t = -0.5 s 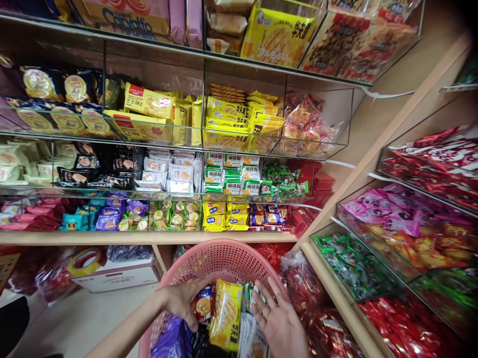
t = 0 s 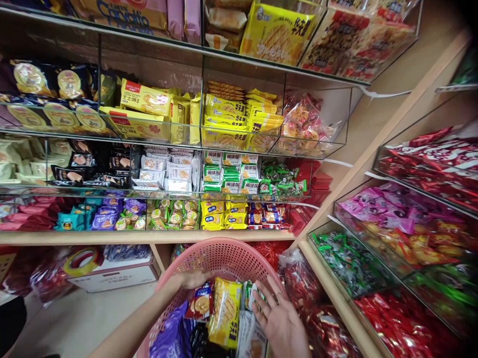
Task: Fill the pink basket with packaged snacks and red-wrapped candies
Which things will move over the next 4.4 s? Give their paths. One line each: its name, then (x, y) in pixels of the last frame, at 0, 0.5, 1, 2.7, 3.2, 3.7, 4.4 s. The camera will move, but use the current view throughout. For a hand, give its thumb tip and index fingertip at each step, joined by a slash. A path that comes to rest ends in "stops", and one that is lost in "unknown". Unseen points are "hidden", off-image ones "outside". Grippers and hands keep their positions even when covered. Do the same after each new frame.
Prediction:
red and blue biscuit packet: (199, 303) (199, 303) (199, 303) hidden (221, 265) (220, 250) (224, 260)
red and blue biscuit packet: hidden hidden hidden hidden hidden (265, 219) (232, 250)
right hand: (280, 292)/(270, 276) (280, 292)/(268, 275) (280, 223)/(283, 216) (257, 214)/(257, 204) (257, 209)/(258, 204) (265, 227)/(272, 215) (231, 260)/(241, 243)

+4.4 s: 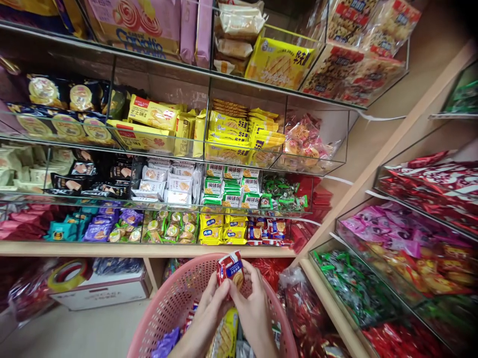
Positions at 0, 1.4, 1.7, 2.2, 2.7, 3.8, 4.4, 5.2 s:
red and blue biscuit packet: (223, 280) outside outside (195, 342) stops
red and blue biscuit packet: (232, 270) (194, 334) (194, 337) (191, 299) (209, 295) (209, 291) (211, 289) (206, 287)
left hand: (227, 279)/(229, 262) (199, 337)/(199, 322) (197, 340)/(197, 327) (191, 289)/(195, 282) (213, 285)/(215, 286) (214, 279)/(215, 284) (206, 285)/(213, 285) unknown
right hand: (231, 281)/(241, 261) (259, 327)/(260, 307) (251, 332)/(251, 312) (250, 335)/(250, 314) (261, 336)/(260, 316) (257, 331)/(256, 313) (285, 245)/(277, 237) (280, 225)/(269, 217)

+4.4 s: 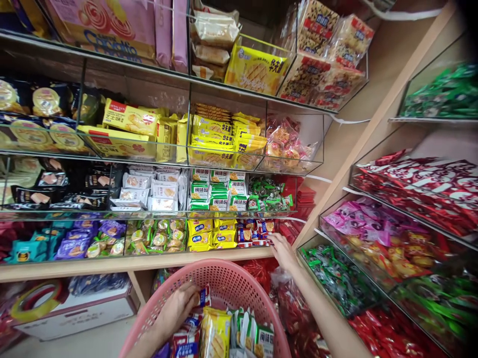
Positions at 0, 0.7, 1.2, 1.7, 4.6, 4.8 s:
red and blue biscuit packet: hidden hidden hidden hidden (218, 290) (190, 275)
right hand: (274, 245)/(267, 238) (269, 225)/(258, 218) (268, 226)/(258, 218) (272, 229)/(263, 221) unknown

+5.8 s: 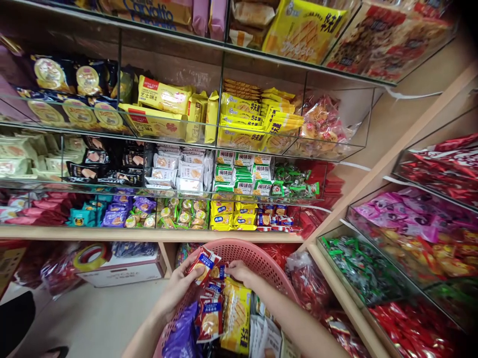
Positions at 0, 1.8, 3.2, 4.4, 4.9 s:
red and blue biscuit packet: (202, 266) (224, 270) (222, 267) stops
left hand: (204, 266)/(205, 252) (227, 267)/(223, 263) (222, 262)/(223, 268) (216, 256)/(218, 261) unknown
right hand: (225, 269)/(228, 271) (232, 272)/(232, 273) (226, 258)/(229, 273) (286, 212)/(282, 210) (280, 210)/(277, 211)

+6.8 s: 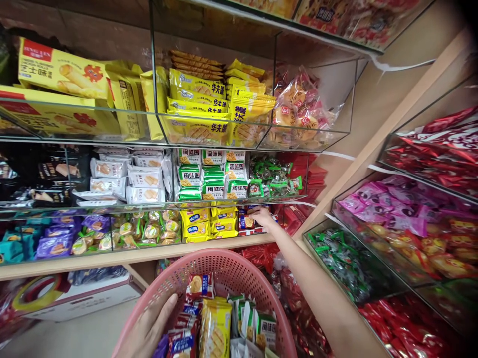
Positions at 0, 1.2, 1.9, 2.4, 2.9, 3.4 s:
red and blue biscuit packet: (249, 220) (179, 282) (200, 290) stops
left hand: (173, 303)/(177, 290) (187, 281)/(191, 272) (199, 299)/(197, 290) unknown
right hand: (250, 216)/(251, 211) (212, 292)/(215, 281) (258, 226)/(253, 221) (243, 218)/(238, 208) (243, 218)/(238, 207) (246, 218)/(245, 214)

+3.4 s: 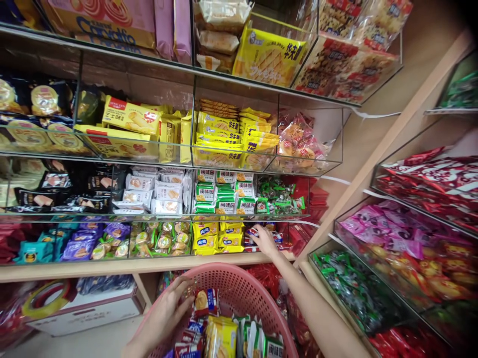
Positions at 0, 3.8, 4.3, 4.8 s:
red and blue biscuit packet: (253, 234) (205, 302) stops
right hand: (252, 233)/(252, 230) (252, 231)/(263, 225) (255, 226)/(260, 227) (262, 247)/(278, 233)

